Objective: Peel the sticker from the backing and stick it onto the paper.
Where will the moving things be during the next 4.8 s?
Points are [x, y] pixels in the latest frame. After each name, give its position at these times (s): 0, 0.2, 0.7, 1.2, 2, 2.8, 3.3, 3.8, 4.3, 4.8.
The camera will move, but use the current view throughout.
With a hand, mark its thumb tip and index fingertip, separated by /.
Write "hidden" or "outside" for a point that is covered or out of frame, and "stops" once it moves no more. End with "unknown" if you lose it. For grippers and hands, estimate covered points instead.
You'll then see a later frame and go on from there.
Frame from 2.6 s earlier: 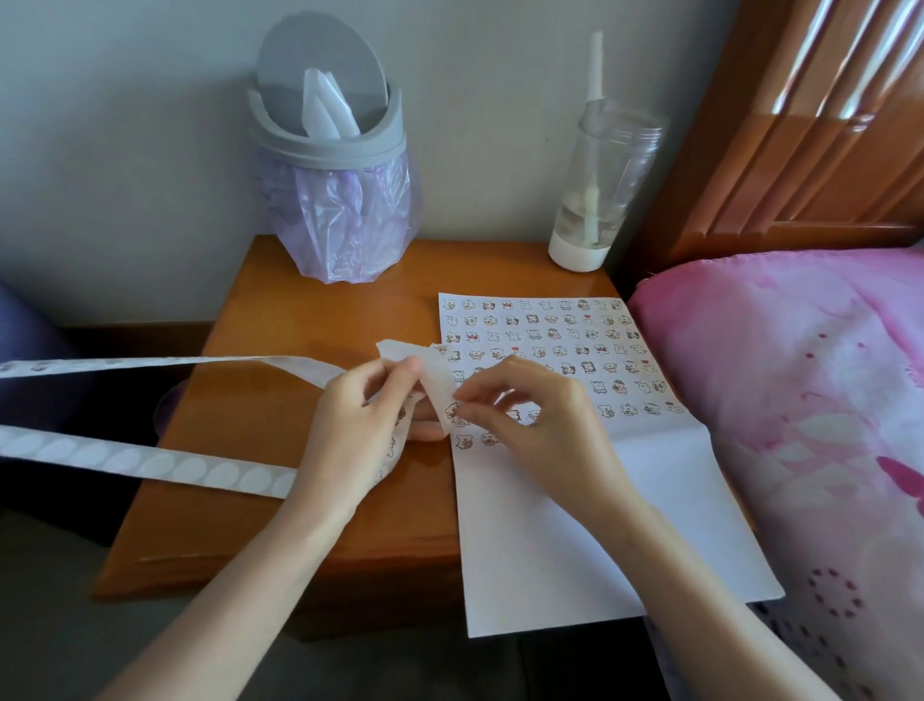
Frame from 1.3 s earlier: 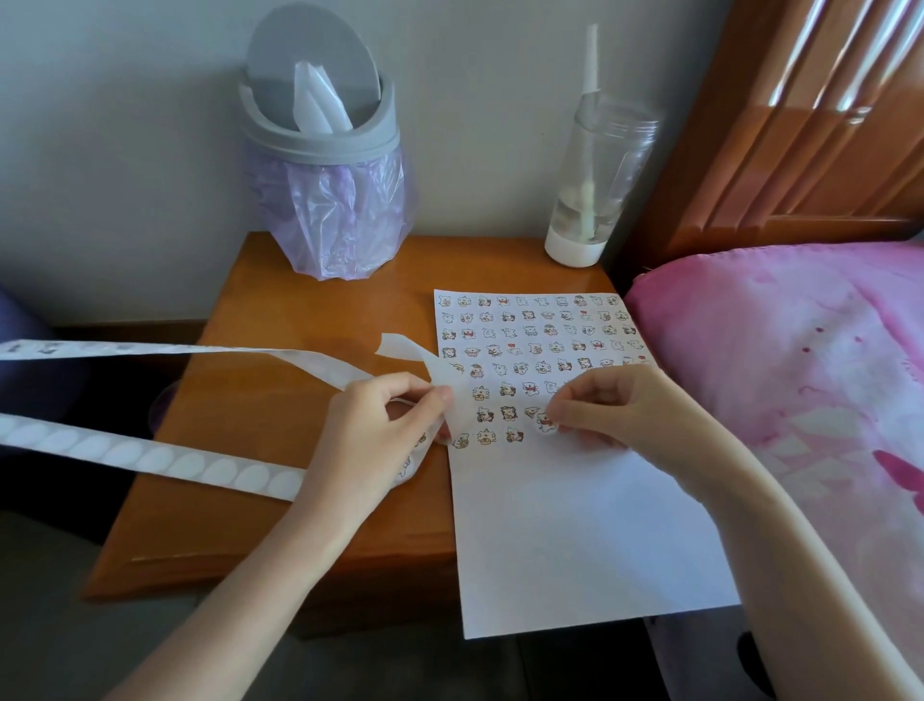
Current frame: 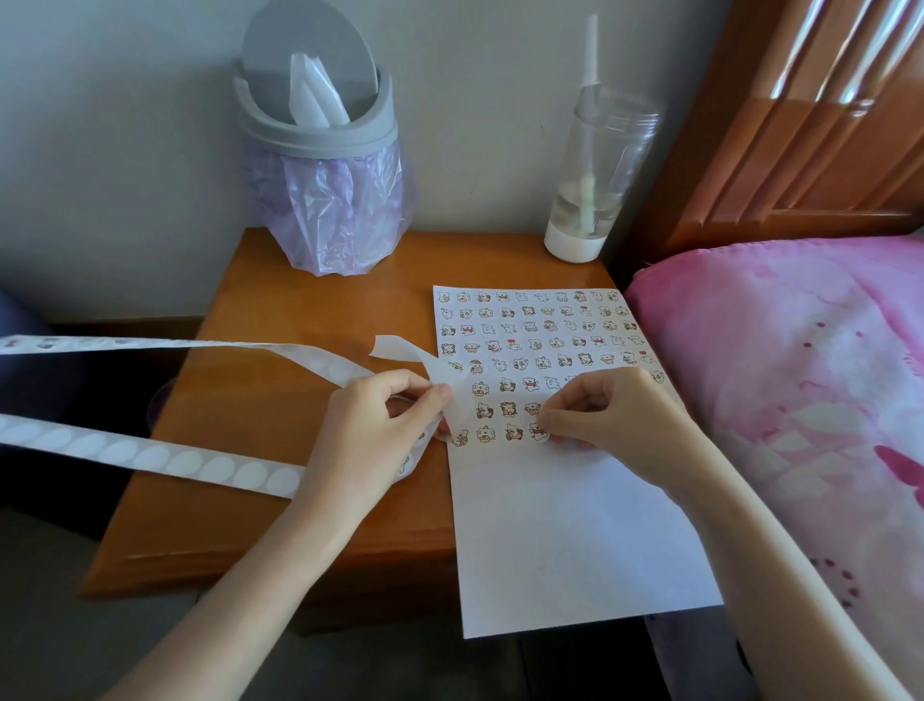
long white sticker backing strip: [306, 357] [306, 356] [304, 356] [305, 356] [305, 355] [302, 355] [293, 374] [301, 375] stops
small round cartoon sticker: hidden hidden hidden hidden hidden hidden [440, 392] [480, 383] [473, 391] [490, 392]
left hand: [447, 384]/[450, 394] [446, 384]/[448, 395] [446, 385]/[447, 395] [448, 385]/[451, 398] [449, 387]/[449, 399] [446, 381]/[449, 392] [428, 329]/[455, 359] [464, 369]/[476, 383] [461, 361]/[478, 374] [452, 366]/[468, 382]
right hand: [535, 421]/[540, 423] [535, 420]/[540, 421] [534, 419]/[539, 421] [535, 420]/[539, 423] [518, 427]/[547, 395] [522, 382]/[536, 372] [464, 392]/[469, 381] [486, 380]/[482, 363] [478, 387]/[475, 385] [485, 385]/[487, 390]

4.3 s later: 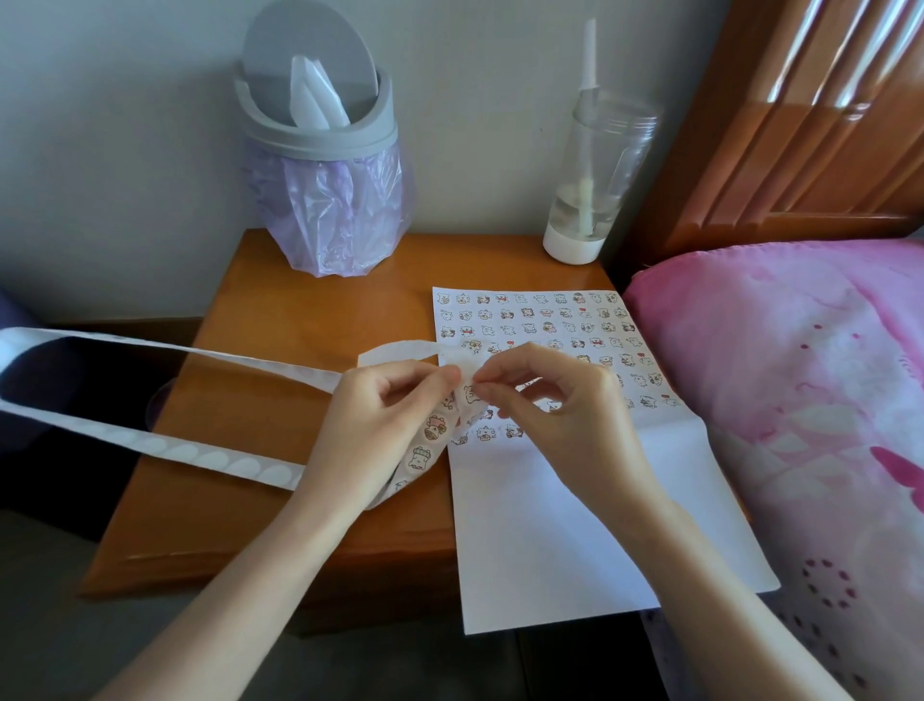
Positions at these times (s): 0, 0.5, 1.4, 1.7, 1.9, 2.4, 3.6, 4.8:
small round cartoon sticker: [472, 392] [489, 393] [565, 426] [564, 429] [564, 430] [562, 430] hidden hidden
left hand: [461, 362]/[477, 375] [451, 367]/[468, 383] [455, 382]/[467, 395] [456, 384]/[464, 394] [456, 386]/[465, 393] [457, 385]/[464, 394] [456, 389]/[461, 399] [447, 345]/[470, 364]
right hand: [477, 388]/[474, 386] [485, 386]/[486, 391] [562, 416]/[561, 415] [561, 418]/[559, 417] [560, 419]/[559, 417] [557, 420]/[559, 420] [543, 426]/[567, 398] [486, 391]/[482, 382]

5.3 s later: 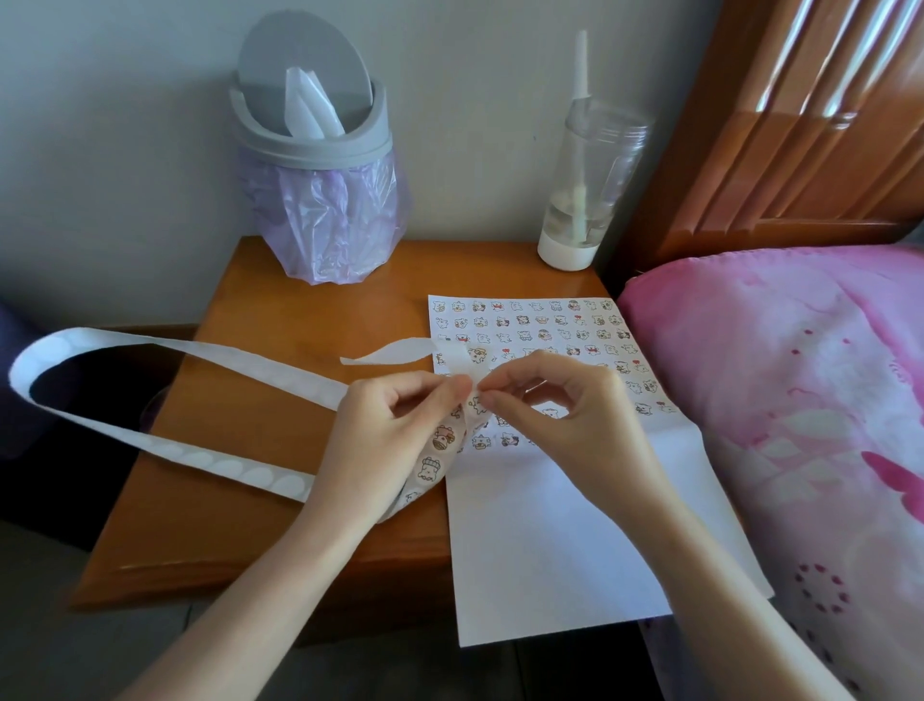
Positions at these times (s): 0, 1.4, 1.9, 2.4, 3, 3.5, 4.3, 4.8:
small round cartoon sticker: [478, 400] [587, 431] [584, 434] stops
left hand: [472, 375]/[485, 384] [462, 392]/[469, 397] [460, 393]/[467, 396] [460, 394]/[464, 395] [459, 397]/[463, 400] [460, 398]/[464, 398] [459, 390]/[470, 401] [451, 355]/[473, 377]
right hand: [481, 399]/[478, 392] [582, 423]/[580, 422] [579, 426]/[582, 424] [577, 428]/[580, 425] [572, 435]/[583, 428] [567, 439]/[589, 408] [573, 403]/[587, 395] [483, 404]/[482, 391]

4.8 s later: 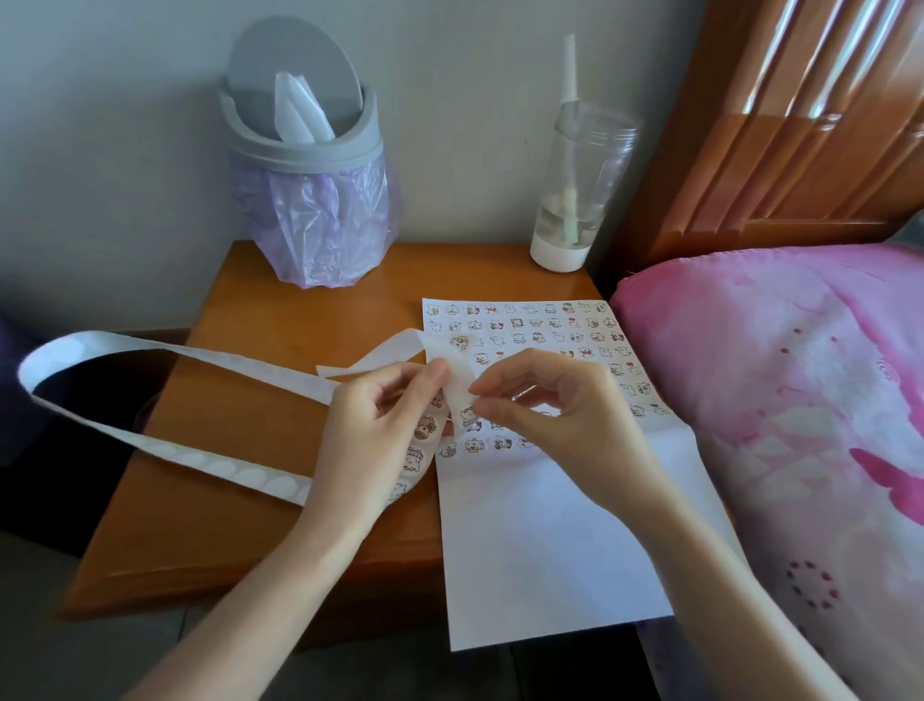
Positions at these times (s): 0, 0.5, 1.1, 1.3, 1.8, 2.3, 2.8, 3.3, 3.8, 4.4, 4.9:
small round cartoon sticker: [471, 419] [476, 407] [476, 400] [480, 401] [483, 404] [620, 416] [606, 435] [603, 437] stops
left hand: [442, 357]/[464, 379] [463, 374]/[480, 386] [464, 373]/[484, 381] [468, 372]/[485, 382] [461, 374]/[473, 391] [461, 390]/[471, 396] [458, 394]/[465, 396] [459, 396]/[463, 395] [458, 393]/[466, 397] [459, 399]/[463, 397] [457, 400]/[457, 396]
right hand: [474, 405]/[472, 392] [479, 401]/[477, 389] [479, 396]/[479, 384] [479, 398]/[482, 386] [483, 396]/[487, 401] [614, 403]/[613, 408] [600, 423]/[599, 424] [595, 425]/[597, 426] [593, 428]/[596, 427] [580, 437]/[603, 414] [587, 440]/[603, 415]

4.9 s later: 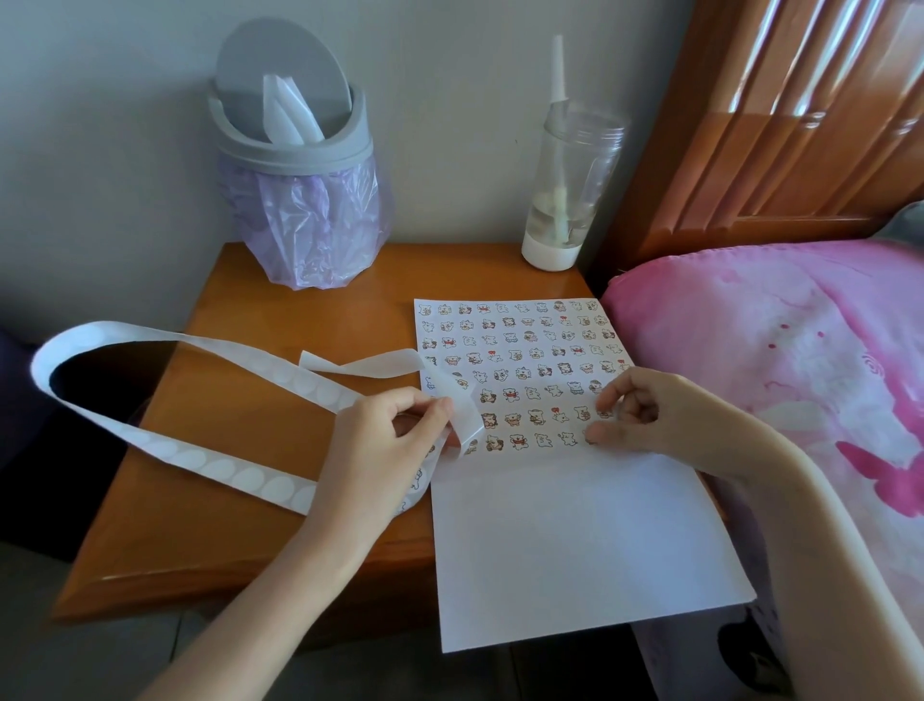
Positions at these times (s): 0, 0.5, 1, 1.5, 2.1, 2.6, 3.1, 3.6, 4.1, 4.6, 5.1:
long white sticker backing strip: [279, 371] [280, 371] [272, 359] [281, 360] [283, 360] [284, 353] stops
small round cartoon sticker: hidden hidden [471, 415] [478, 403] [483, 406] [625, 414] [619, 431] stops
left hand: [448, 400]/[449, 395] [452, 401]/[453, 399] [432, 363]/[449, 379] [463, 375]/[481, 396] [461, 382]/[472, 396] [456, 393]/[461, 392] [455, 396]/[458, 392] [455, 397]/[454, 390] [458, 398]/[461, 394] [459, 404]/[463, 401] [459, 405]/[464, 404]
right hand: [579, 438]/[595, 412] [563, 427]/[593, 409] [475, 409]/[470, 392] [479, 395]/[481, 387] [485, 395]/[487, 401] [619, 409]/[620, 413] [612, 429]/[617, 430] [608, 431]/[614, 430] [607, 433]/[614, 432] [601, 425]/[626, 408] [597, 429]/[621, 404]

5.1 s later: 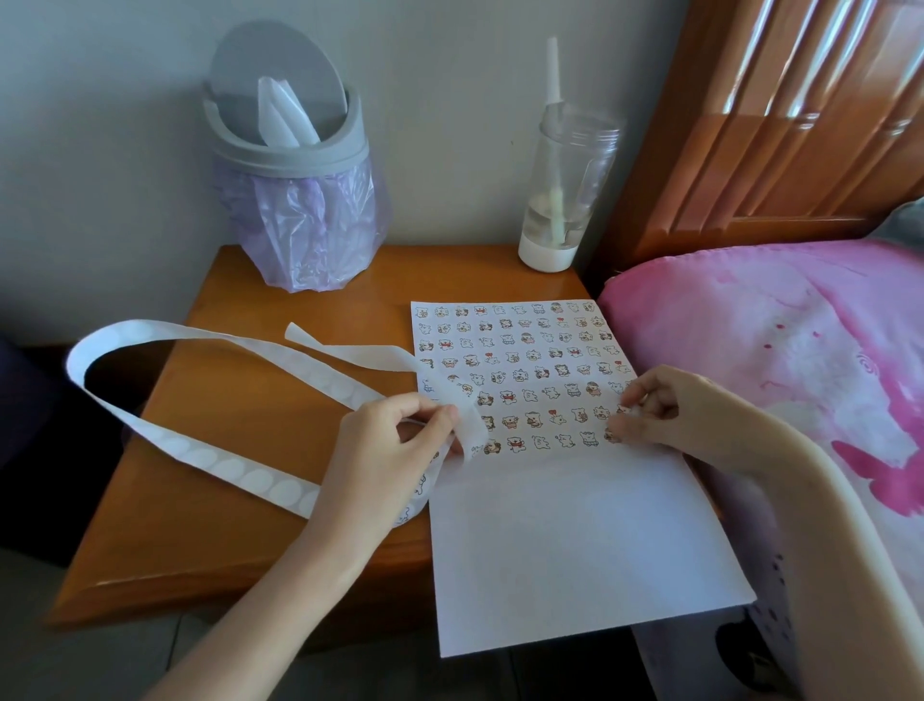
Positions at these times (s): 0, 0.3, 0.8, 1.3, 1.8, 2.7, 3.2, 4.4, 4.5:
small round cartoon sticker: hidden hidden hidden [468, 413] [474, 403] [484, 413] [643, 409] [641, 429] [640, 429]
left hand: [456, 407]/[461, 406] [456, 408]/[460, 406] [450, 394]/[457, 399] [435, 359]/[453, 376] [463, 377]/[478, 396] [467, 386]/[479, 394] [458, 396]/[468, 398] stops
right hand: [594, 430]/[618, 405] [600, 423]/[619, 406] [590, 401]/[598, 387] [471, 409]/[468, 391] [478, 397]/[474, 388] [482, 401]/[484, 407] [635, 403]/[635, 410] [633, 427]/[636, 429] [631, 428]/[635, 429]

